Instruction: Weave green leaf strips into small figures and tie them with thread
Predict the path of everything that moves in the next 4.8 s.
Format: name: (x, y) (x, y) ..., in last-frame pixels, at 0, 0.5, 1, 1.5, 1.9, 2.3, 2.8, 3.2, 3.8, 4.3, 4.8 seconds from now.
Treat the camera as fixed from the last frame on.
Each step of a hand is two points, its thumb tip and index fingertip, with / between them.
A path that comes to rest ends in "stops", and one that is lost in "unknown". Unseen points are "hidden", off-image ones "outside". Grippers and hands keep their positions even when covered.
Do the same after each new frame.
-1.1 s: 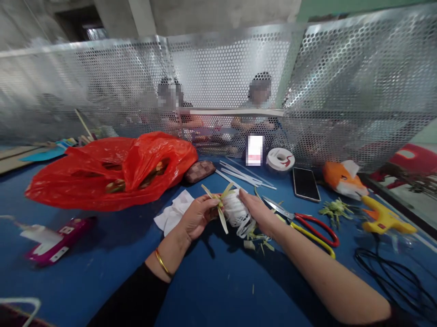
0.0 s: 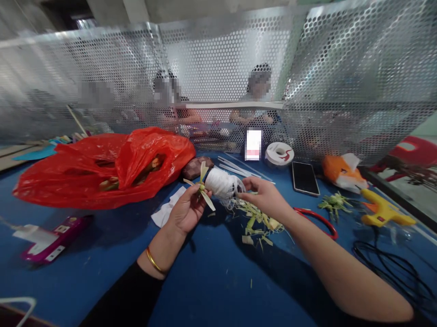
woven green leaf figure: (202, 187) (197, 185) (198, 186) (189, 183) (189, 182) (190, 183) (181, 179) (176, 178) (185, 183) (202, 192) (224, 213)
white thread spool: (223, 184) (220, 181) (223, 180) (210, 176) (209, 175) (212, 175) (203, 169) (201, 167) (210, 174) (229, 188) (244, 187)
pile of green leaf scraps: (258, 221) (258, 221) (258, 221) (258, 221) (258, 221) (258, 221) (258, 221) (258, 221) (258, 196) (272, 194) (272, 194)
left hand: (200, 187)/(199, 185) (197, 185)/(195, 183) (196, 187)/(196, 183) (188, 182)/(185, 181) (187, 182)/(185, 181) (189, 183)/(187, 182) (179, 179)/(177, 178) (176, 179)/(172, 178) (183, 183)/(180, 181) (202, 192)/(202, 189) (224, 214)/(225, 212)
right hand: (239, 195)/(240, 189) (263, 170)/(263, 164) (224, 202)/(224, 197) (246, 188)/(251, 191) (251, 186)/(256, 191) (233, 205)/(227, 192) (258, 183)/(260, 188) (252, 300)/(227, 249) (206, 241)/(207, 206) (241, 210)/(248, 174) (253, 204)/(250, 175)

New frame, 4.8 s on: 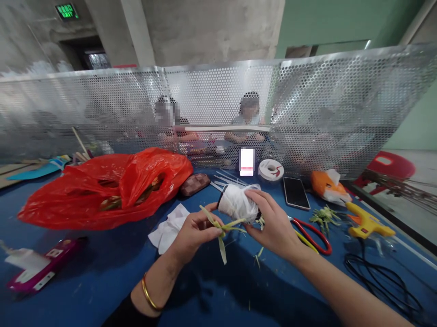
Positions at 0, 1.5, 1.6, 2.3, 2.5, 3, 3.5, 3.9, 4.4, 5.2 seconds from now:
woven green leaf figure: (222, 229) (234, 245) (235, 247) (226, 232) (226, 231) (223, 227) (222, 221) (220, 221) (220, 221) (206, 211)
white thread spool: (239, 203) (253, 230) (255, 233) (241, 214) (241, 214) (239, 215) (238, 213) (238, 214) (237, 214) (225, 200)
left hand: (222, 230)/(223, 228) (235, 248)/(238, 250) (235, 251)/(239, 252) (226, 235)/(227, 235) (226, 234)/(227, 233) (225, 230)/(225, 228) (222, 222)/(221, 219) (221, 220)/(220, 218) (221, 221)/(221, 218) (205, 209)/(205, 205)
right hand: (249, 220)/(244, 193) (260, 197)/(262, 204) (259, 196)/(261, 204) (261, 208)/(263, 207) (271, 190)/(272, 197) (281, 185)/(273, 173) (266, 196)/(268, 201) (274, 188)/(270, 182) (251, 213)/(255, 219) (263, 220)/(266, 230)

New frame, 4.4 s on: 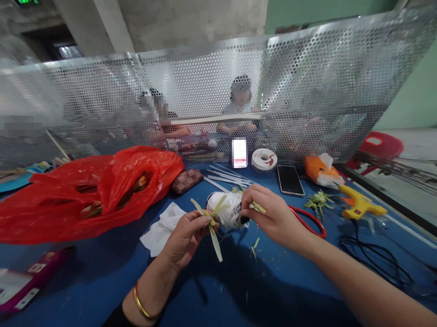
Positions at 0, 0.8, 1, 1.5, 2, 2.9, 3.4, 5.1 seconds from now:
woven green leaf figure: (211, 219) (196, 209) (193, 206) (195, 207) (205, 211) (206, 214) (211, 219) (214, 215)
white thread spool: (229, 210) (216, 196) (211, 192) (214, 194) (221, 204) (227, 206) (225, 208) (224, 208)
left hand: (212, 218)/(212, 215) (195, 207)/(194, 203) (193, 206)/(192, 201) (195, 205)/(193, 202) (206, 212)/(205, 209) (206, 214)/(206, 211) (210, 215)/(212, 213) (216, 217)/(215, 215)
right hand: (242, 208)/(246, 214) (255, 214)/(259, 223) (257, 217)/(265, 223) (268, 192)/(271, 198) (308, 157)/(313, 158) (250, 196)/(247, 189) (240, 208)/(231, 199) (240, 207)/(244, 215)

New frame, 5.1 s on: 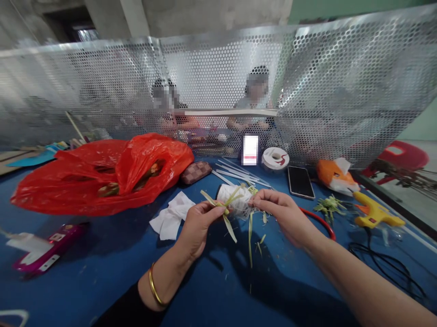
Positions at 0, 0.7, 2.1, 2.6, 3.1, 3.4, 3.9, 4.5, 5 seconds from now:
woven green leaf figure: (225, 206) (208, 199) (206, 199) (202, 195) (222, 209) (213, 202) (214, 201) (214, 202) (214, 206)
white thread spool: (236, 201) (235, 186) (232, 186) (225, 184) (249, 205) (240, 200) (245, 201) (246, 204) (232, 197)
left hand: (227, 208)/(226, 206) (206, 198)/(207, 195) (204, 199)/(207, 194) (201, 195)/(202, 191) (223, 207)/(223, 206) (212, 202)/(213, 198) (215, 201)/(215, 201) stops
right hand: (252, 200)/(255, 208) (284, 176)/(286, 176) (235, 217)/(234, 203) (256, 206)/(257, 214) (282, 176)/(274, 176) (289, 174)/(282, 170) (310, 166)/(305, 166) (294, 175)/(289, 157) (279, 179)/(270, 168)

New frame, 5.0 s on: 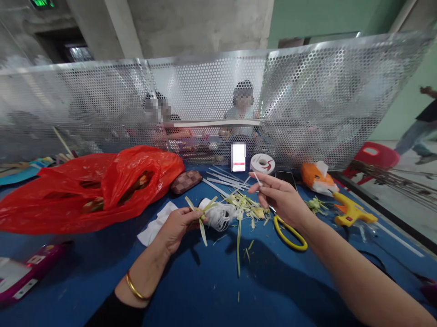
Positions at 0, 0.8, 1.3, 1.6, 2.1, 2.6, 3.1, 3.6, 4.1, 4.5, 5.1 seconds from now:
woven green leaf figure: (201, 215) (219, 220) (220, 225) (213, 218) (215, 223) (209, 218) (215, 221) (215, 222) (219, 218) (228, 228) (221, 224)
left hand: (204, 212)/(204, 213) (219, 216)/(223, 214) (221, 224)/(224, 221) (213, 215)/(215, 213) (216, 219)/(220, 221) (211, 215)/(214, 215) (215, 219)/(220, 220) (214, 217)/(219, 220) (220, 218)/(224, 213) (228, 230)/(230, 227) (220, 223)/(226, 222)
right hand: (259, 186)/(251, 175) (235, 211)/(237, 212) (232, 214)/(235, 218) (232, 212)/(240, 215) (228, 218)/(232, 221) (239, 200)/(243, 211) (232, 214)/(234, 219) (233, 212)/(234, 218) (236, 210)/(239, 217) (232, 222)/(237, 229) (233, 212)/(236, 217)

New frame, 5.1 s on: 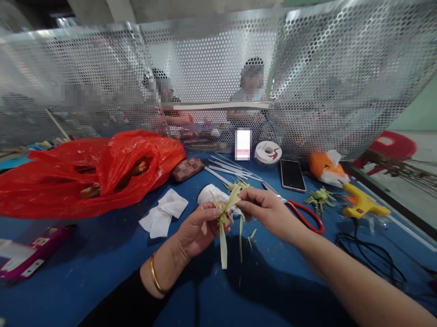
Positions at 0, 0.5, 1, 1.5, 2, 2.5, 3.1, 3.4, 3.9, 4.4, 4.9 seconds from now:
woven green leaf figure: (223, 214) (226, 215) (223, 214) (227, 212) (229, 214) (229, 214) (223, 208) (226, 212) (227, 210) (223, 210) (217, 208)
left hand: (222, 213)/(229, 212) (225, 214)/(231, 212) (222, 212)/(228, 208) (226, 211)/(229, 208) (228, 214)/(232, 210) (228, 214)/(234, 210) (222, 207)/(227, 206) (225, 212)/(229, 209) (225, 211)/(229, 208) (222, 209)/(227, 205) (216, 205)/(222, 204)
right hand: (237, 202)/(240, 207) (238, 205)/(237, 211) (246, 197)/(245, 201) (243, 202)/(240, 207) (235, 205)/(235, 209) (241, 199)/(240, 206) (244, 192)/(242, 194) (235, 199)/(237, 206) (236, 200)/(241, 205) (237, 203)/(241, 200) (240, 206)/(242, 210)

